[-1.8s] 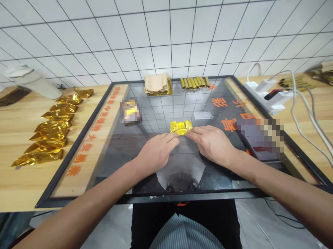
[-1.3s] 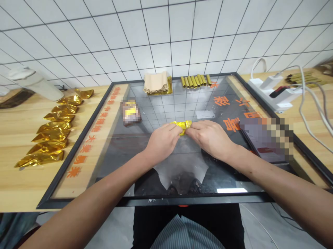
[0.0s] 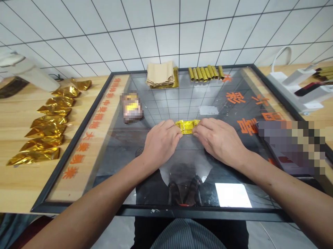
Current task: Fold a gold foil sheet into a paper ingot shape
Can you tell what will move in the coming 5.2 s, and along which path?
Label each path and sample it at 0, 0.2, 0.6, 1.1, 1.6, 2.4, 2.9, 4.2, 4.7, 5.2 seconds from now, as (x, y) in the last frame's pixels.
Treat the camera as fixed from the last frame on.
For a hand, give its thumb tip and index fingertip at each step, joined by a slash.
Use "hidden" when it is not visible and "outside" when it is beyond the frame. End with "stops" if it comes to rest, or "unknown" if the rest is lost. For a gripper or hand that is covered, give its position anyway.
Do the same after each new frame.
left hand: (179, 133)/(178, 138) (177, 131)/(177, 137) (176, 131)/(176, 136) (177, 131)/(175, 137) (177, 131)/(174, 133) (172, 131)/(176, 130) (178, 132)/(181, 135) (180, 143)/(185, 134) (181, 145)/(185, 134) (171, 135)/(176, 134)
right hand: (196, 133)/(196, 136) (197, 132)/(197, 134) (200, 129)/(200, 133) (200, 129)/(201, 133) (200, 129)/(203, 131) (203, 129)/(204, 130) (203, 129)/(203, 130) (202, 129)/(196, 126) stops

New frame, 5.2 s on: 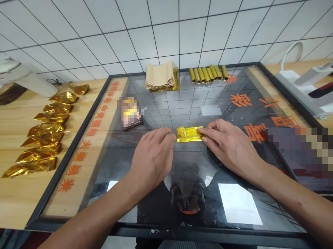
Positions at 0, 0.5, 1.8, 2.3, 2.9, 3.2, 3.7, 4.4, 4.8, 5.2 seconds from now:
folded gold foil sheet: (189, 134) (190, 134) (194, 140) (195, 143) (196, 149) (196, 150) (191, 139) stops
left hand: (171, 144)/(176, 142) (174, 144)/(178, 143) (185, 156)/(186, 151) (181, 149)/(183, 153) (174, 142)/(179, 146) (176, 142)/(182, 145) (178, 147)/(179, 150) (177, 146)/(177, 151) (176, 146)/(174, 149) (182, 149)/(180, 151)
right hand: (206, 137)/(200, 133) (206, 142)/(200, 140) (212, 148)/(208, 147) (213, 154)/(207, 157) (212, 145)/(203, 141) (206, 153)/(197, 148) (205, 156)/(206, 150) (204, 147)/(206, 151) (203, 146)/(207, 150) (204, 144)/(206, 146)

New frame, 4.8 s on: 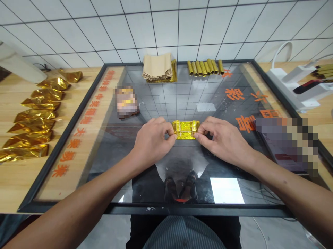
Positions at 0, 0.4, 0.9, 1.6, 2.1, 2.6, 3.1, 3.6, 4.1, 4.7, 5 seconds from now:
folded gold foil sheet: (185, 129) (186, 129) (185, 128) (185, 128) (186, 128) (186, 128) (184, 126) (180, 134) (187, 140) stops
left hand: (172, 135)/(170, 137) (178, 138)/(175, 140) (175, 132)/(173, 138) (170, 132)/(168, 136) (169, 132)/(170, 133) (166, 132)/(169, 133) (171, 128)/(171, 127) (172, 134)/(176, 127) (175, 136)/(186, 128) (176, 135)/(179, 138) (177, 130)/(179, 130)
right hand: (197, 134)/(201, 139) (199, 134)/(201, 135) (198, 135)/(198, 137) (199, 131)/(202, 136) (199, 132)/(202, 132) (200, 132)/(203, 131) (198, 131)/(198, 126) (194, 144)/(196, 148) (205, 128)/(195, 132) (197, 131)/(190, 127) (197, 130)/(195, 133)

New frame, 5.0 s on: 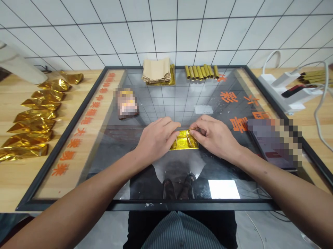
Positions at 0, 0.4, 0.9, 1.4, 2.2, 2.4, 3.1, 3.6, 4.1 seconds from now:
folded gold foil sheet: (184, 140) (185, 132) (184, 133) (186, 133) (187, 129) (187, 128) (187, 127) (188, 130) (189, 132)
left hand: (175, 130)/(177, 130) (173, 135)/(176, 138) (174, 138)/(179, 135) (177, 137)/(175, 140) (175, 137)/(178, 134) (175, 134)/(177, 134) (173, 132)/(177, 126) (175, 134)/(182, 123) (179, 136)/(184, 130)
right hand: (194, 131)/(192, 133) (200, 130)/(197, 131) (199, 138)/(190, 137) (195, 143)/(193, 140) (200, 133)/(196, 135) (200, 132)/(197, 135) (201, 129)/(195, 123) (202, 129)/(194, 126) (202, 132)/(192, 131)

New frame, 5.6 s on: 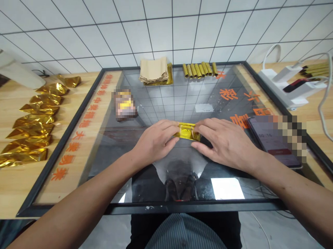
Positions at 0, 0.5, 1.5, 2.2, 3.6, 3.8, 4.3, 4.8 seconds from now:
left hand: (178, 138)/(180, 134) (170, 127)/(176, 126) (169, 126)/(171, 126) (176, 140)/(174, 141) (176, 140)/(172, 144) (177, 138)/(173, 143) (178, 139)/(174, 141) (177, 137)/(174, 140)
right hand: (195, 141)/(197, 135) (202, 125)/(198, 124) (197, 125)/(194, 124) (198, 139)/(197, 140) (197, 137)/(195, 138) (196, 139)/(195, 137) stops

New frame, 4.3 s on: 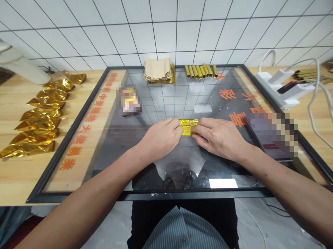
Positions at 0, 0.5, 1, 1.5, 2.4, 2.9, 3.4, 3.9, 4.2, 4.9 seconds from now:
left hand: (180, 134)/(176, 137) (179, 132)/(176, 136) (181, 133)/(177, 135) (177, 130)/(175, 134) (175, 127)/(177, 130) (174, 127)/(175, 130) (174, 125)/(174, 130) (173, 125)/(173, 130) stops
right hand: (195, 134)/(195, 133) (194, 135)/(194, 132) (195, 132)/(194, 132) (197, 131)/(194, 131) (199, 127)/(198, 130) (198, 126)/(198, 131) (197, 124)/(198, 130) stops

